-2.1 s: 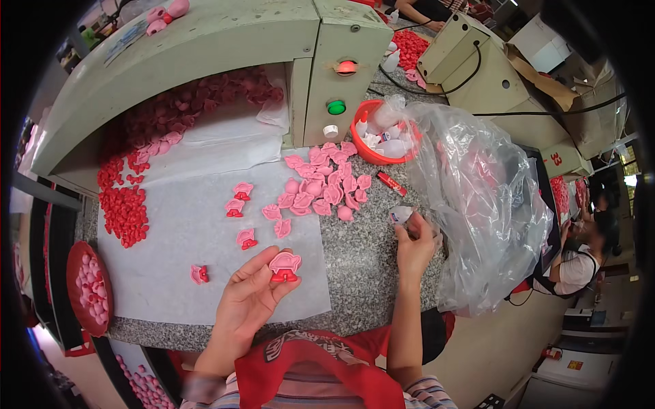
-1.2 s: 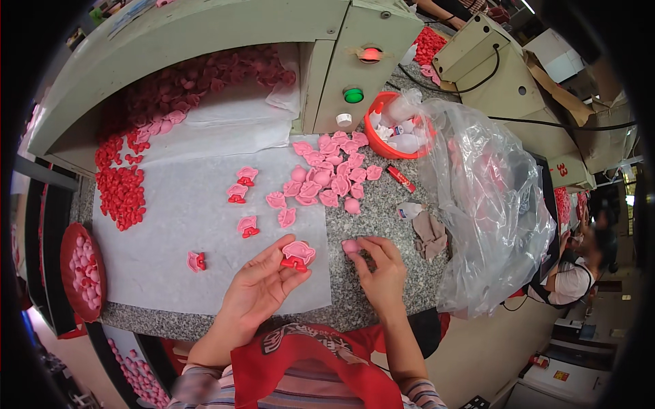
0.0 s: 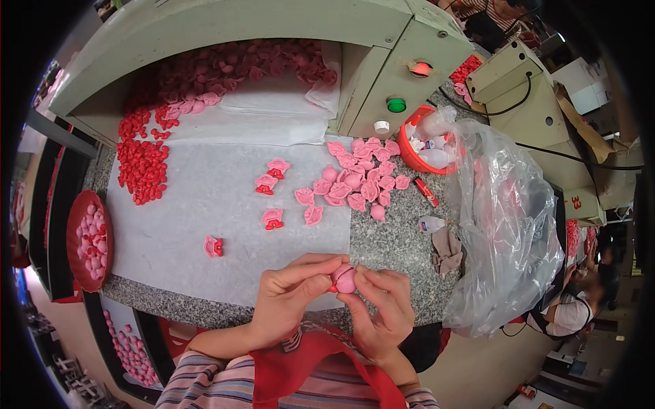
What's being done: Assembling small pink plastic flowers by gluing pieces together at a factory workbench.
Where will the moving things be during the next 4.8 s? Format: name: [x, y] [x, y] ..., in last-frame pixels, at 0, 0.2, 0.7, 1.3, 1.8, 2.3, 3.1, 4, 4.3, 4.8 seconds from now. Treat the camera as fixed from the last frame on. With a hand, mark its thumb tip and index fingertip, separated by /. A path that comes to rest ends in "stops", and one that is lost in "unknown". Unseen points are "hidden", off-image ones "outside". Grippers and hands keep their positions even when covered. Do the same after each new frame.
pink plastic half-shell with red base: [339, 276] [340, 275] [343, 278] [342, 280] [344, 280] [346, 281] [340, 287] [333, 293] [332, 291] [337, 286]
pink plastic half-shell: [347, 281] [347, 281] [348, 284] [348, 286] [348, 286] [348, 286] [341, 291] [329, 295] [328, 292] [333, 287]
left hand: [323, 280]/[338, 262] [325, 283]/[339, 265] [330, 293]/[347, 271] [331, 294]/[346, 280] [334, 294]/[346, 283] [335, 291]/[347, 278] [327, 293]/[337, 282] [313, 295]/[325, 283] [308, 287]/[321, 276] [318, 285]/[330, 274]
right hand: [340, 295]/[356, 276] [340, 294]/[358, 277] [341, 293]/[355, 283] [341, 292]/[355, 284] [342, 292]/[355, 287] [346, 295]/[357, 288] [338, 300]/[351, 294] [328, 314]/[343, 292] [336, 307]/[351, 292] [342, 300]/[352, 289]

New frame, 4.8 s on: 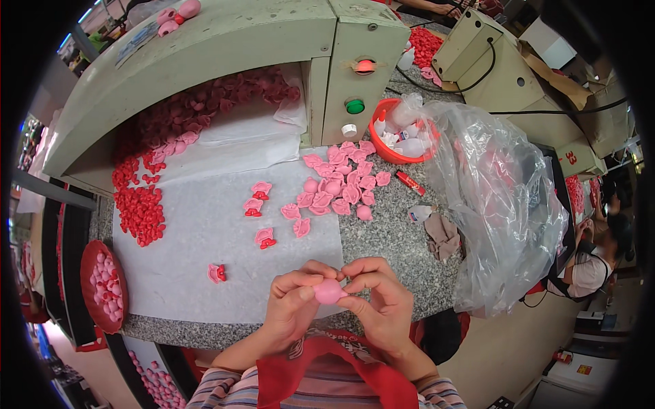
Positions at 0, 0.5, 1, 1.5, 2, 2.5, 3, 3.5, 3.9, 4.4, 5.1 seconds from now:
pink plastic half-shell with red base: [327, 290] [334, 293] [333, 274] [326, 275] [323, 275] [321, 268] [320, 264] [324, 263] [326, 272] [328, 278] [341, 293]
pink plastic half-shell: [329, 292] [335, 295] [330, 273] [322, 273] [318, 274] [316, 267] [320, 270] [324, 269] [321, 275] [324, 280] [337, 295]
grey-brown cloth rag: [443, 235] [443, 235] [443, 235] [443, 235] [443, 235] [443, 235] [440, 229] [357, 268] [345, 285] [349, 290] [350, 271]
left hand: [309, 292]/[317, 280] [324, 302]/[326, 284] [333, 290]/[331, 263] [308, 278]/[336, 254] [312, 281]/[328, 260] [316, 277]/[326, 255] [302, 262]/[328, 258] [301, 261]/[327, 258] [322, 279]/[334, 262] [336, 293]/[338, 269] [350, 308]/[341, 281]
right hand: [336, 303]/[344, 291] [346, 299]/[350, 287] [337, 272]/[341, 263] [326, 286]/[345, 270] [328, 286]/[337, 272] [326, 278]/[331, 264] [431, 240]/[439, 236] [364, 276]/[370, 268] [347, 293]/[347, 288] [360, 290]/[349, 280] [357, 287]/[365, 259]

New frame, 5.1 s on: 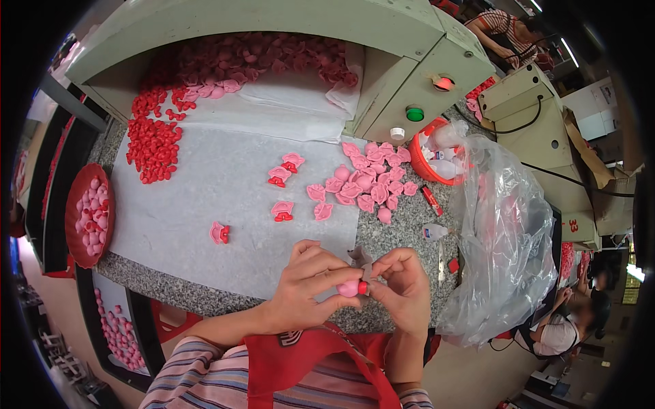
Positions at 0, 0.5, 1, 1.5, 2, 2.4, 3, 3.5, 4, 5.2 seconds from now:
pink plastic half-shell with red base: [352, 287] [346, 279] [346, 275] [347, 278] [346, 281] [349, 282] [353, 273] [351, 276] [352, 277] [356, 290]
pink plastic half-shell: [348, 288] [345, 280] [342, 276] [344, 281] [343, 283] [348, 283] [350, 274] [348, 276] [349, 279] [353, 290]
grey-brown cloth rag: [362, 268] [369, 273] [382, 290] [423, 280] [426, 274] [392, 301] [432, 284] [437, 275] stops
small red and grey sanding pad: [453, 266] [453, 266] [453, 266] [453, 266] [453, 266] [453, 266] [453, 266] [454, 264] [462, 268] [378, 262]
left hand: [355, 305]/[357, 276] [348, 289]/[353, 264] [352, 288]/[346, 262] [357, 293]/[350, 266] [354, 294]/[349, 270] [354, 289]/[352, 269] [362, 286]/[355, 262] [360, 290]/[356, 265] [359, 288]/[360, 265] [359, 301]/[366, 278]
right hand: [368, 285]/[384, 260] [363, 285]/[367, 274] [383, 289]/[385, 282] [419, 280]/[423, 272] [421, 279]/[425, 274] [369, 294]/[369, 286] [432, 289]/[436, 277] [454, 265]/[459, 258] [468, 271]/[466, 268] [377, 267]/[382, 262]

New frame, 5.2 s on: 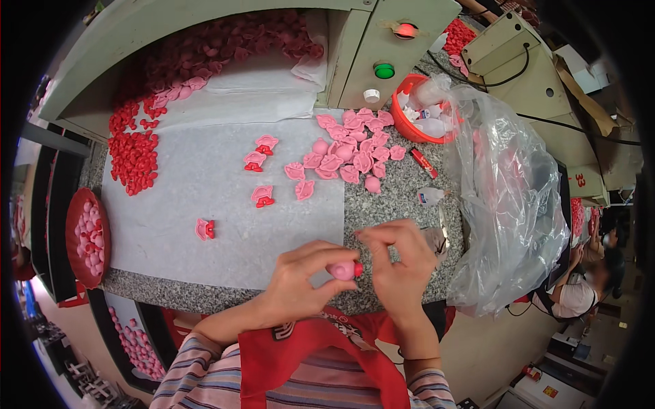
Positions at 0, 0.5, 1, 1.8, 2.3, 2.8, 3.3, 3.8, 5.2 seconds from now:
pink plastic half-shell with red base: [346, 270] [344, 262] [334, 290] [326, 292] [327, 297] [327, 302] [334, 297] [330, 294] [340, 266]
pink plastic half-shell: [343, 270] [341, 262] [332, 287] [323, 288] [324, 291] [328, 293] [332, 295] [328, 291] [337, 265]
small red and grey sanding pad: [362, 236] [376, 266] [361, 273] [373, 270] [328, 299] [324, 299] [341, 278] [352, 285] [388, 230]
left hand: [351, 281]/[354, 255] [347, 274]/[349, 241] [333, 314]/[355, 276] [318, 312]/[336, 284] [319, 310]/[339, 287] [316, 310]/[336, 295] [321, 307]/[341, 288] [316, 303]/[340, 278] [338, 293]/[347, 258]
right hand: [366, 242]/[369, 235] [372, 270]/[379, 256] [367, 278]/[370, 268] [381, 267]/[379, 261] [331, 307]/[330, 295] [326, 313]/[326, 302] [331, 287]/[337, 275] [355, 285]/[348, 280] [389, 230]/[391, 220]

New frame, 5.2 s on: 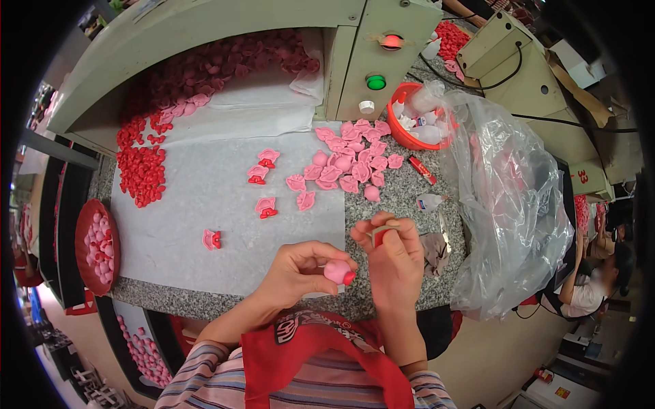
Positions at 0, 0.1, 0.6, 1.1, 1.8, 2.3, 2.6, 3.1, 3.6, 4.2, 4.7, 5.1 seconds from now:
pink plastic half-shell with red base: [340, 272] [335, 266] [333, 264] [314, 262] [333, 263] [334, 259] [337, 258] [336, 255] [327, 251] [323, 262] [328, 265] [324, 259]
pink plastic half-shell: [337, 271] [331, 266] [329, 265] [311, 266] [331, 267] [333, 263] [335, 262] [332, 263] [323, 252] [321, 259] stops
small red and grey sanding pad: [381, 235] [388, 237] [379, 259] [379, 250] [341, 261] [341, 253] [355, 248] [340, 260] [394, 255] [371, 273] [318, 278] [454, 238]
left hand: [338, 298]/[347, 264] [339, 290]/[338, 252] [341, 284]/[330, 249] [327, 280]/[306, 251] [341, 271]/[333, 246] [342, 266]/[332, 245] [348, 272]/[333, 247] [341, 265]/[328, 246] [329, 270]/[330, 232] [309, 263]/[337, 237] [315, 267]/[339, 238] [328, 278]/[326, 237]
right hand: [386, 236]/[387, 226] [397, 236]/[394, 226] [384, 256]/[381, 244] [373, 251]/[379, 250] [340, 268]/[349, 262] [343, 259]/[354, 257] [360, 253]/[370, 251] [346, 265]/[360, 261] [401, 257]/[410, 256] [374, 271]/[387, 255] [334, 278]/[342, 266] [451, 239]/[454, 233]

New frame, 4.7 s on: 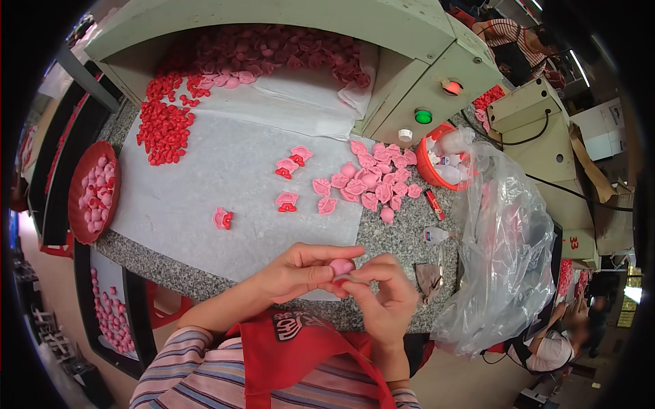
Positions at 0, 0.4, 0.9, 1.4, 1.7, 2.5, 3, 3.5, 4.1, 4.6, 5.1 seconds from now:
pink plastic half-shell with red base: [342, 271] [339, 265] [341, 272] [332, 267] [276, 220] hidden hidden hidden hidden hidden hidden
pink plastic half-shell: [341, 267] [340, 265] [344, 272] [338, 265] [278, 218] hidden hidden hidden hidden hidden hidden
small white glue bottle: [436, 235] [436, 235] [436, 235] [436, 235] [436, 235] [436, 235] [433, 236] [404, 268] [395, 290] [422, 281] [409, 334]
small red and grey sanding pad: [345, 279] [451, 271] [439, 277] stops
pink plastic half-shell with red base: [223, 219] [223, 219] [223, 219] [223, 219] [223, 219] [227, 219] [298, 229] [358, 238] [349, 222] [361, 199] [374, 229]
left hand: [331, 270]/[356, 248] [339, 283]/[346, 244] [340, 281]/[343, 259] [335, 280]/[338, 255] [271, 219]/[264, 204] [223, 212]/[219, 207] [287, 208]/[300, 214] [338, 226]/[358, 218] [331, 197]/[360, 202] [328, 184]/[355, 168] [335, 206]/[365, 191]
right hand: [346, 284]/[357, 274] [446, 272]/[451, 267] [344, 285]/[352, 256] [348, 272]/[342, 248] [336, 251]/[331, 242] [335, 274]/[331, 268] [431, 243]/[447, 240] [392, 275]/[405, 262] [381, 299]/[408, 274] [407, 277]/[437, 256] [382, 314]/[419, 304]

